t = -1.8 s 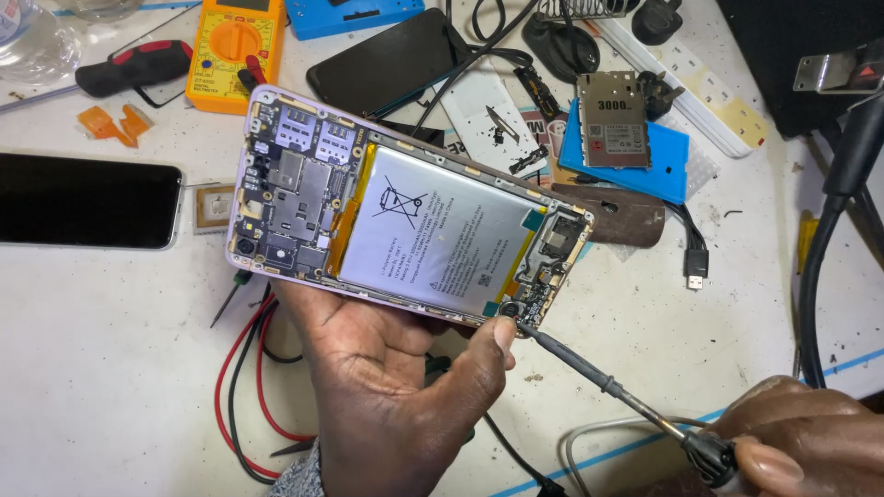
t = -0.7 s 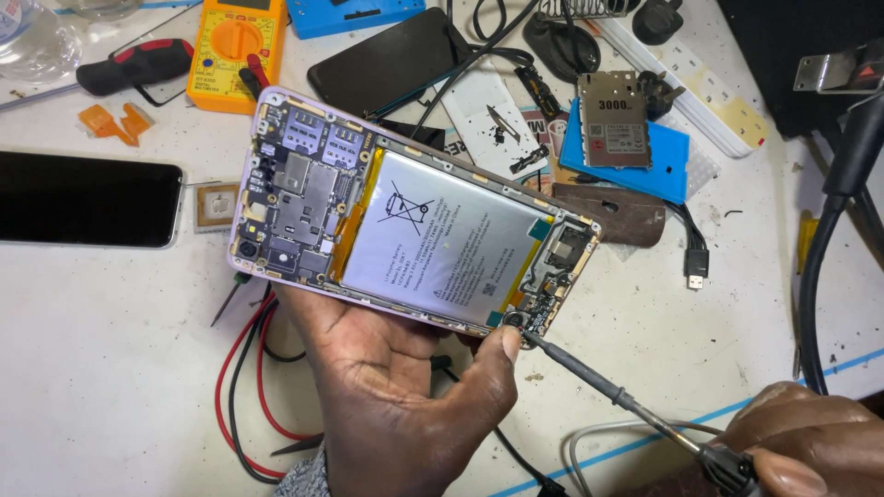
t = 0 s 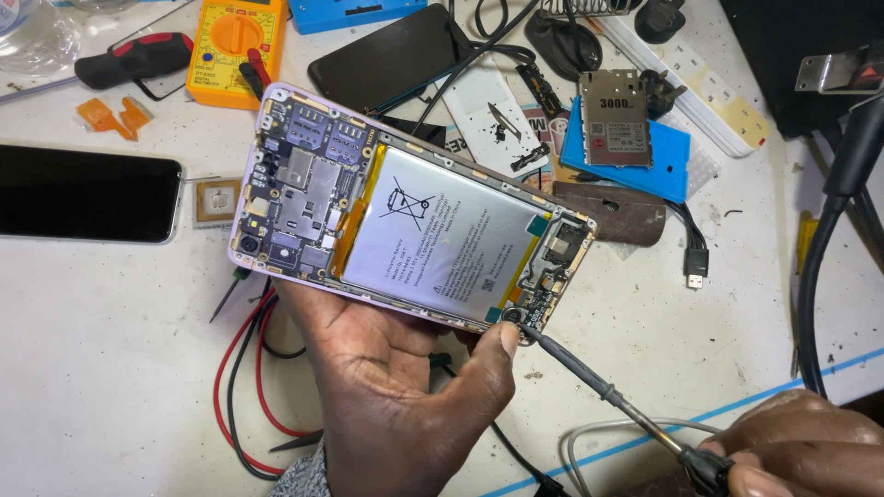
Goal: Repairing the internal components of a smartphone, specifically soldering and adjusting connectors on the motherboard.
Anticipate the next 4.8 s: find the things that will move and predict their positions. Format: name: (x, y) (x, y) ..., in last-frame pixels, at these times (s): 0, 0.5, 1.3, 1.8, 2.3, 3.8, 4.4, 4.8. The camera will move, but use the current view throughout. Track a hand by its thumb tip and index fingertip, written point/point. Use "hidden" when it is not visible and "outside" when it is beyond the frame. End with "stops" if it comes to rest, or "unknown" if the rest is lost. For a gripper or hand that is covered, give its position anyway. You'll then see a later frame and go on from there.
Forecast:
opened smartphone with exposed battery: (413, 217) (417, 219) (423, 221) (425, 225) (408, 216) (454, 206) (406, 180) (384, 206)
soldering iron with clear handle: (702, 463) (710, 469) (697, 475) (777, 378) (880, 146) (684, 11) stops
left hand: (508, 336)/(314, 206) (516, 333)/(329, 206) (518, 331)/(329, 203) (507, 322)/(348, 200) (465, 290)/(372, 209) (454, 221)/(421, 158) (454, 236)/(336, 124) (431, 250)/(318, 147)
right hand: (718, 447)/(751, 495) (744, 456)/(719, 475) (713, 455)/outside (873, 402)/(828, 415) outside (649, 21)/(653, 13) (569, 273)/(553, 189) (510, 324)/(515, 257)

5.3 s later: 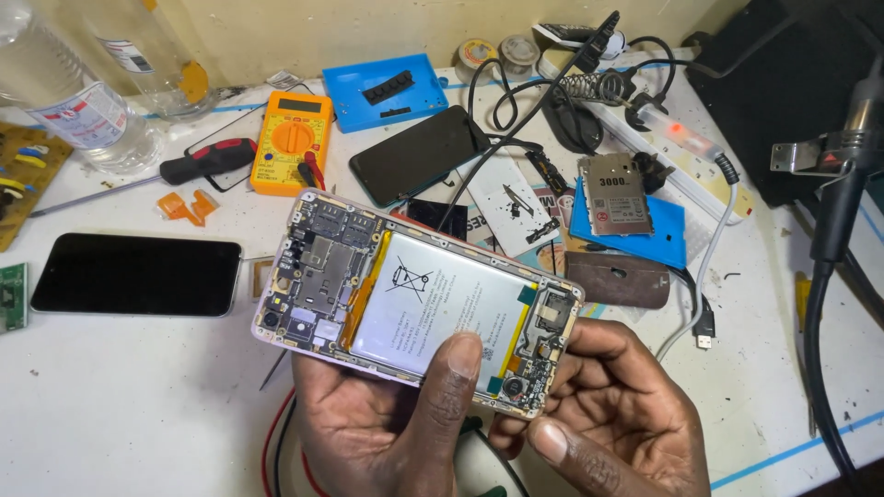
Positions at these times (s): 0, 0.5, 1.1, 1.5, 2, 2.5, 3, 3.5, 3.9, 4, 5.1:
opened smartphone with exposed battery: (418, 304) (472, 295) (409, 361) (227, 355) (236, 333) (426, 410) (487, 427) (475, 426) (469, 430) (470, 432) (478, 439)
green precision screwdriver: (279, 360) (279, 360) (279, 360) (279, 360) (313, 315) (504, 263) (665, 366) (633, 351) (628, 367) (631, 369) (639, 376)
left hand: (467, 346)/(326, 258) (427, 324)/(438, 273) (419, 320)/(412, 278) (194, 297)/(219, 250) (214, 290)/(202, 248) (449, 364)/(477, 290) (525, 380)/(493, 336) (523, 369)/(482, 360) (524, 374)/(482, 381) (525, 376)/(484, 380) (535, 384)/(491, 376)
right hand: (537, 429)/(552, 337) (603, 315)/(601, 279) (521, 333)/(504, 325) (541, 320)/(539, 299) (381, 329)/(312, 292) (541, 280)/(530, 249) (642, 360)/(636, 322) (628, 350)/(644, 327) (620, 359)/(641, 337) (619, 357)/(641, 337) (625, 362)/(644, 343)

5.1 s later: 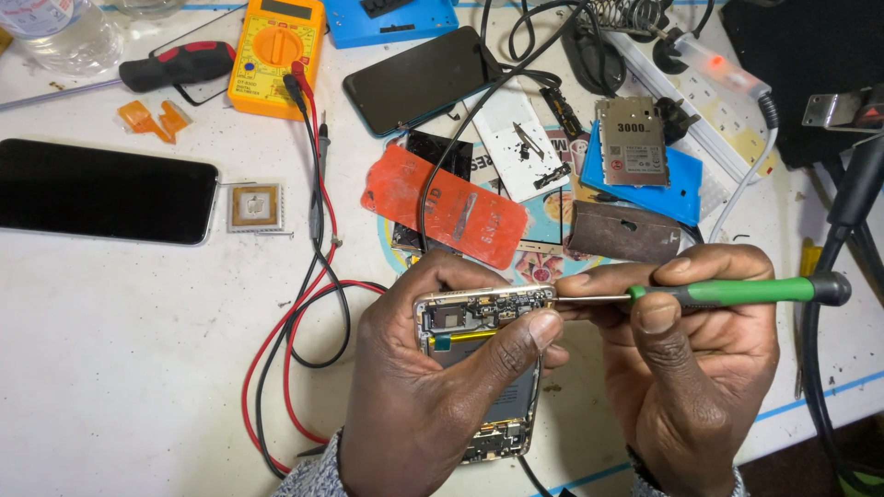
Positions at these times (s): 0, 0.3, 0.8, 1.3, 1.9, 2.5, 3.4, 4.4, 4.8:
opened smartphone with exposed battery: (483, 376) (483, 375) (484, 376) (485, 373) (485, 374) (485, 372) (519, 366) (574, 385) (594, 382)
green precision screwdriver: (718, 293) (717, 291) (722, 296) (724, 297) (723, 301) (721, 299) (779, 406) outside (828, 488)
left hand: (552, 319)/(500, 310) (552, 320)/(503, 312) (552, 317)/(506, 306) (552, 313)/(509, 307) (555, 315)/(510, 307) (554, 312)/(522, 319) (569, 341)/(559, 332) (622, 379)/(596, 387) (630, 384)/(612, 389)
right hand: (654, 301)/(674, 282) (657, 299)/(672, 278) (660, 297)/(676, 278) (660, 301)/(677, 281) (657, 299)/(677, 281) (664, 302)/(680, 281) (616, 341)/(593, 309) (629, 364)/(618, 345) (627, 359)/(629, 346)

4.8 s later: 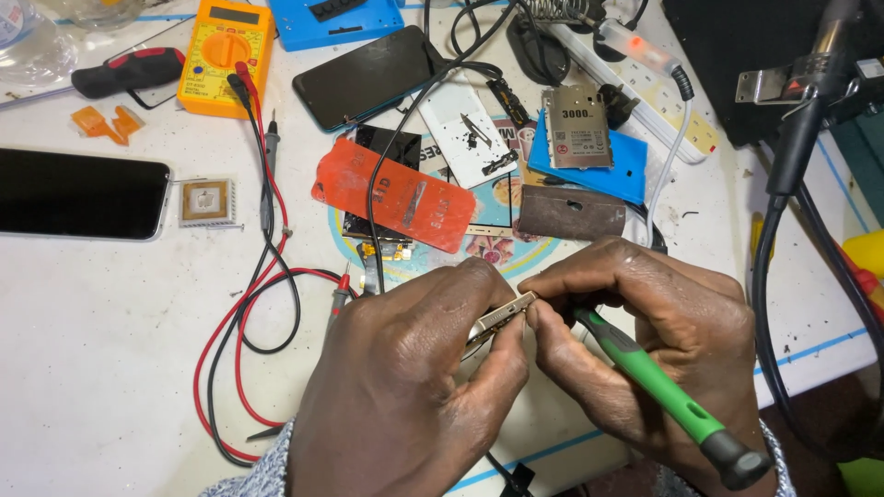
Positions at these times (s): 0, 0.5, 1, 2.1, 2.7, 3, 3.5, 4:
opened smartphone with exposed battery: (495, 326) (452, 336) (439, 275) (433, 279) (431, 118) (462, 167) (453, 122) (438, 150)
green precision screwdriver: (649, 377) (641, 326) (575, 216) (519, 233) (605, 127) (605, 138) (590, 158) (550, 183)
left hand: (522, 322)/(504, 327) (520, 299)/(494, 300) (442, 211)/(444, 198) (429, 224)/(431, 202) (385, 91)/(364, 68) (400, 140)/(412, 134) (390, 150)/(400, 133) (397, 207)/(408, 192)
right hand: (529, 305)/(531, 294) (527, 286)/(519, 275) (486, 187)/(479, 190) (444, 217)/(462, 208) (506, 94)/(512, 86) (521, 95)/(529, 94) (510, 126)/(512, 110) (461, 156)/(472, 154)

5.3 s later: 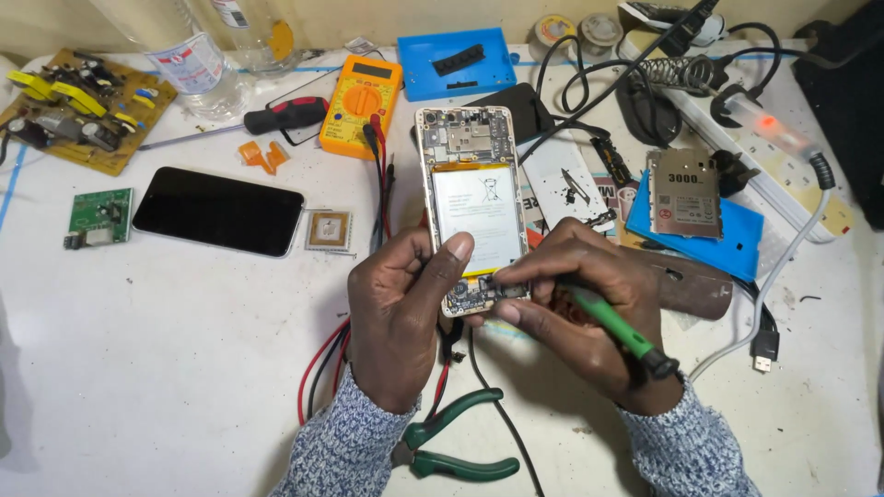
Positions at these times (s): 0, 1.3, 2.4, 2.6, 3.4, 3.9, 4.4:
opened smartphone with exposed battery: (474, 211) (466, 227) (569, 262) (569, 270) (518, 315) (531, 322) (519, 323)
green precision screwdriver: (610, 322) (577, 336) (757, 256) (769, 257) (656, 279) (680, 275) (677, 279)
left hand: (463, 243)/(459, 281) (455, 233)/(469, 257) (546, 294)/(538, 323) (539, 287)/(539, 315) (500, 277)/(479, 300) (515, 288)/(492, 307) (504, 265)/(514, 275)
right hand: (497, 308)/(504, 274) (481, 314)/(496, 270) (620, 213)/(610, 238) (617, 222)/(613, 247) (557, 263)/(555, 277) (574, 251)/(573, 272) (549, 260)/(563, 282)

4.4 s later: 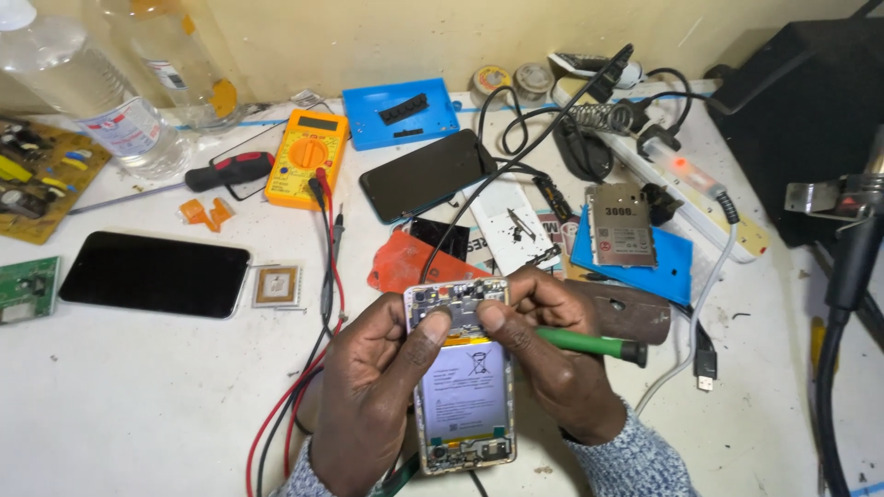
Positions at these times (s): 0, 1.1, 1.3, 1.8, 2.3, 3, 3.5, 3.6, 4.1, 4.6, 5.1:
opened smartphone with exposed battery: (461, 376) (407, 369) (434, 381) (450, 383) (449, 385) (459, 347) (402, 271) (382, 263) (355, 261) (329, 253) (359, 265)
green precision screwdriver: (580, 342) (467, 321) (457, 308) stops
left hand: (441, 321)/(454, 327) (403, 293)/(418, 283) (423, 317)/(435, 337) (422, 323)/(453, 336) (404, 324)/(445, 322) (443, 313)/(463, 321) (410, 295)/(413, 272) (403, 290)/(395, 257) (372, 283)/(338, 248) (336, 278)/(304, 242) (375, 289)/(340, 257)
right hand: (487, 310)/(502, 329) (493, 289)/(487, 289) (517, 280)/(481, 290) (492, 305)/(488, 291) (493, 312)/(485, 296) (498, 282)/(497, 288) (588, 217)/(580, 213) (594, 218)/(588, 211) (536, 259)/(532, 251) (462, 295)/(454, 295) (598, 238)/(574, 226)

